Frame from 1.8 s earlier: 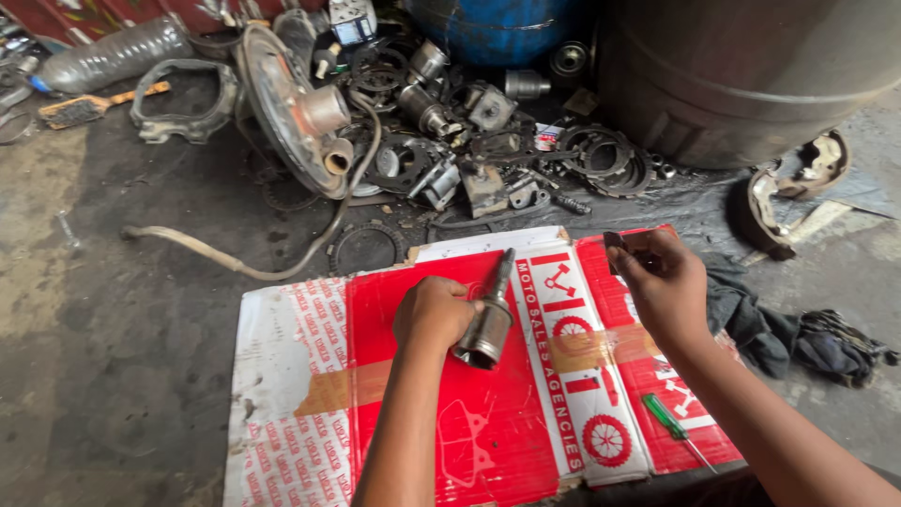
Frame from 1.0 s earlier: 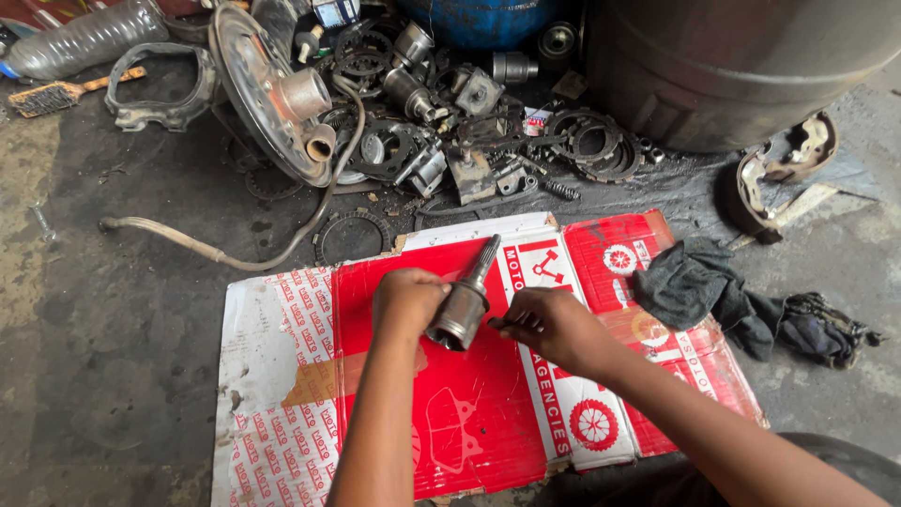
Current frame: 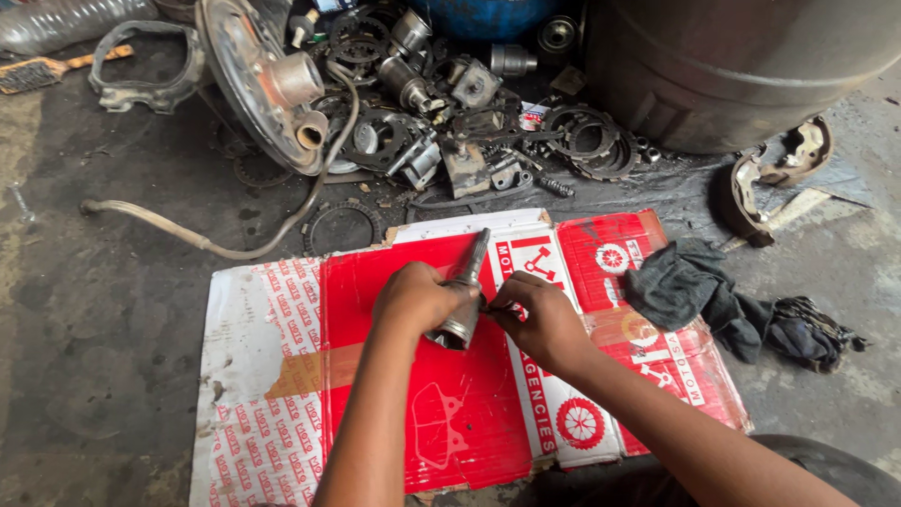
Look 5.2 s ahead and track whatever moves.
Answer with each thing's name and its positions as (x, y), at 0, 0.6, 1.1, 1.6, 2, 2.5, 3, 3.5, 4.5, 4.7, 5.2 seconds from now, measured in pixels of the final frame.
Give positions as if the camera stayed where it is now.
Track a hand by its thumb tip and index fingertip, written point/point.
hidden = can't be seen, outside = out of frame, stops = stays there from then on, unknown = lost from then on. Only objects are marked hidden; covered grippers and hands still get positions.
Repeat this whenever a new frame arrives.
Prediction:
metal CV joint housing with splined shaft: (459, 310) (471, 318) stops
small dark piece of sandpaper: (491, 310) (502, 295) (499, 308) (497, 330) (495, 328) (494, 299) (494, 300) (492, 305) (491, 293) (491, 333) (496, 304)
left hand: (475, 294)/(450, 304) (473, 298)/(457, 305) (472, 283)/(470, 304) (470, 292)/(470, 295) stops
right hand: (495, 318)/(496, 307) (508, 300)/(515, 294) (502, 312)/(505, 311) (495, 327)/(499, 322) (497, 322)/(500, 313) (504, 327)/(498, 318) (504, 318)/(511, 317) (502, 320)/(504, 315) (498, 306)/(505, 308) (494, 328)/(501, 323) (507, 318)/(500, 311)

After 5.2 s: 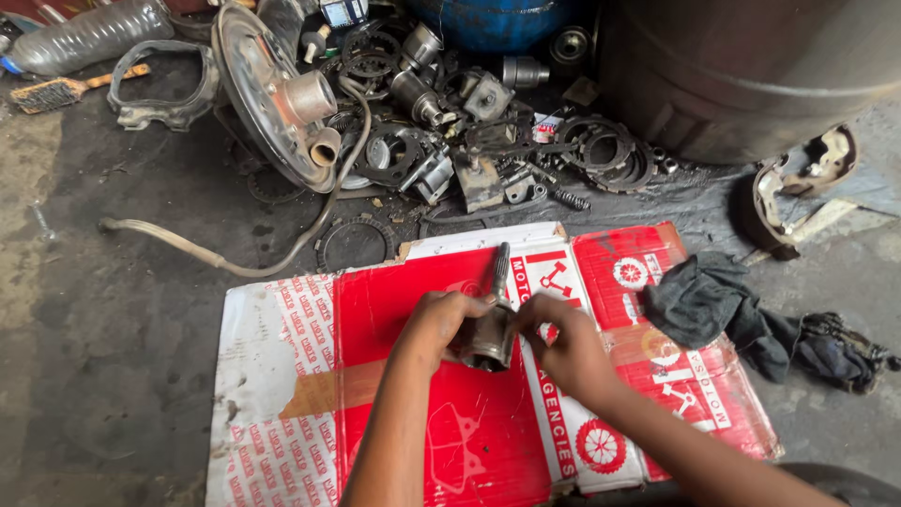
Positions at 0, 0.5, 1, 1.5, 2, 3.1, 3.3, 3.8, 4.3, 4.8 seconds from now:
small dark piece of sandpaper: (512, 323) (511, 316) (512, 325) (511, 316) (522, 315) (518, 322) (518, 316) (522, 313) (512, 341) (527, 316)
left hand: (488, 303)/(490, 311) (490, 302)/(486, 310) (492, 302)/(488, 311) (487, 300)/(485, 305) (492, 302)/(489, 314) (505, 304)/(482, 325) stops
right hand: (524, 337)/(517, 331) (517, 326)/(516, 320) (514, 332)/(517, 329) (522, 326)/(515, 318) (528, 322)/(534, 320) (526, 330)/(526, 326) (521, 326)/(533, 321) (531, 325)/(528, 318) (522, 349)/(519, 338) (538, 333)/(546, 328)

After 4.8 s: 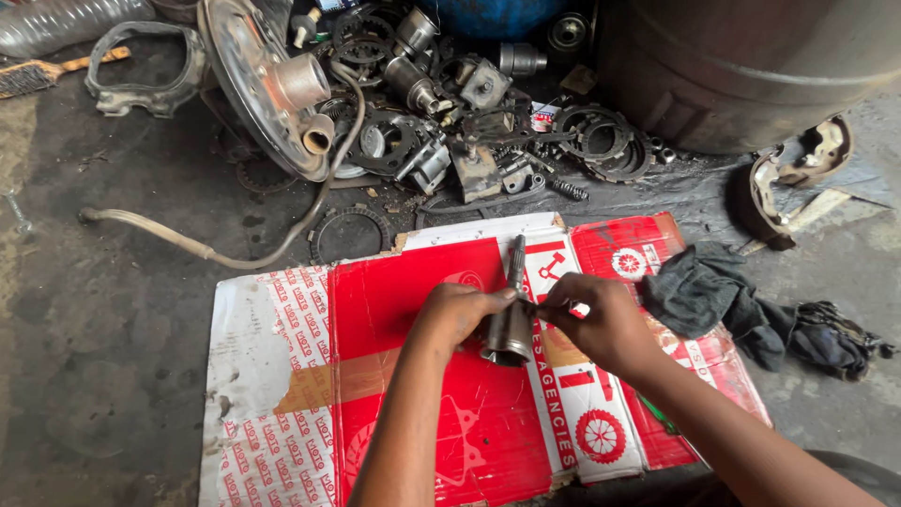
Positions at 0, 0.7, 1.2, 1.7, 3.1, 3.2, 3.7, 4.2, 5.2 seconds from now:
small dark piece of sandpaper: (534, 307) (523, 308) (550, 324) (569, 303) (553, 280) (551, 281) (550, 282) (549, 287) (558, 277)
left hand: (511, 295)/(489, 319) (501, 293)/(491, 313) (508, 291)/(498, 311) (504, 290)/(490, 310) (552, 285)/(538, 266) (555, 280)/(540, 269) (540, 270)/(535, 271) (549, 269)/(543, 275) (435, 284)/(380, 207)
right hand: (545, 324)/(553, 319) (535, 318)/(543, 310) (548, 325)/(541, 319) (586, 286)/(563, 289) (571, 268)/(556, 268) (568, 270)/(554, 269) (564, 276)/(550, 273) (562, 274)/(549, 274) (567, 269)/(562, 270)

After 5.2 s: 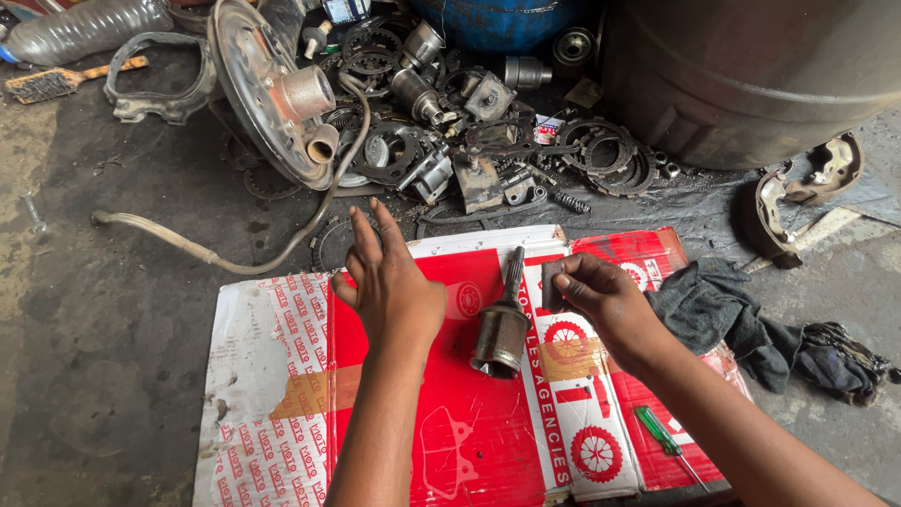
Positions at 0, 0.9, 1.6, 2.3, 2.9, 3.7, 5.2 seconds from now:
small dark piece of sandpaper: (552, 286) (534, 296) (517, 316) (519, 315) (524, 315) hidden (527, 341)
left hand: (427, 289)/(374, 210) (450, 288)/(423, 223) (483, 286)/(452, 254) (484, 284)/(453, 255) (483, 284)/(455, 256) (488, 291)/(458, 258) (504, 284)/(455, 256)
right hand: (561, 278)/(556, 279) (540, 303)/(537, 295) (525, 327)/(530, 320) (533, 329)/(531, 316) (530, 336)/(523, 322) (514, 346)/(515, 335) (535, 346)/(535, 335)

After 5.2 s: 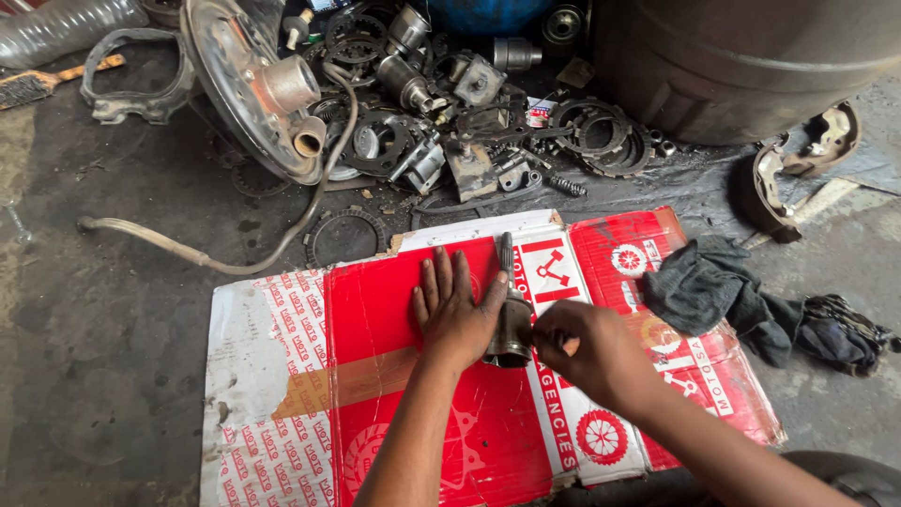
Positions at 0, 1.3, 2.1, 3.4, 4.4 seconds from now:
small dark piece of sandpaper: (529, 334) (522, 308) hidden (535, 321) (529, 302)
left hand: (503, 276)/(452, 250) (494, 276)/(452, 251) (506, 277)/(450, 247) (526, 319)/(460, 254) (509, 296)/(478, 254)
right hand: (537, 338)/(537, 327) (536, 323)/(531, 315) (533, 329)/(528, 315) (539, 336)/(541, 324) (536, 323)/(532, 309)

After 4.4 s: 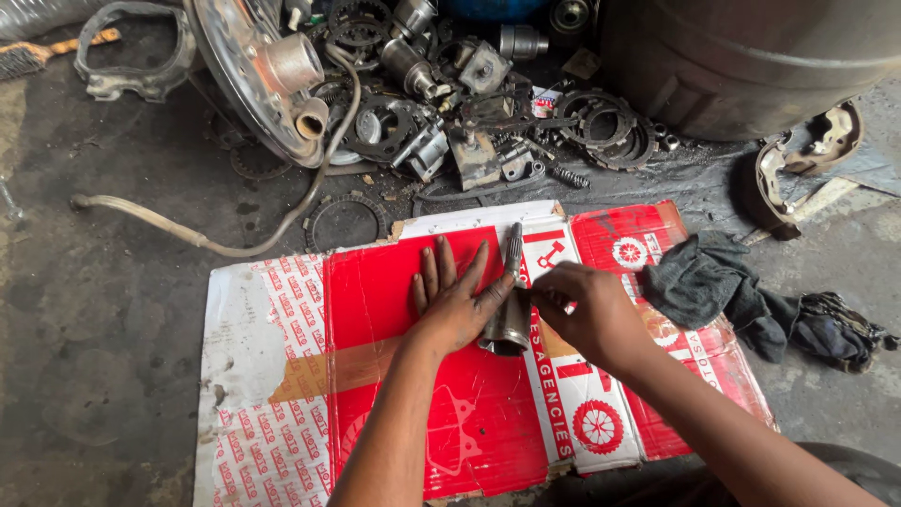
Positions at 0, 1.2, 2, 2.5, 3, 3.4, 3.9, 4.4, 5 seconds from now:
small dark piece of sandpaper: (531, 293) (536, 305) (534, 329) (532, 298) (534, 328) (596, 266) (594, 270) (531, 295) (526, 297)
left hand: (511, 287)/(480, 245) (516, 285)/(469, 241) (516, 284)/(463, 243) (515, 284)/(460, 242) stops
right hand: (538, 314)/(534, 300) (545, 323)/(547, 316) (539, 332)/(535, 320) (545, 326)/(541, 311) (542, 339)/(543, 327) (618, 267)/(605, 264) (613, 261)/(590, 255) (556, 309)/(547, 292) (539, 328)/(530, 310)

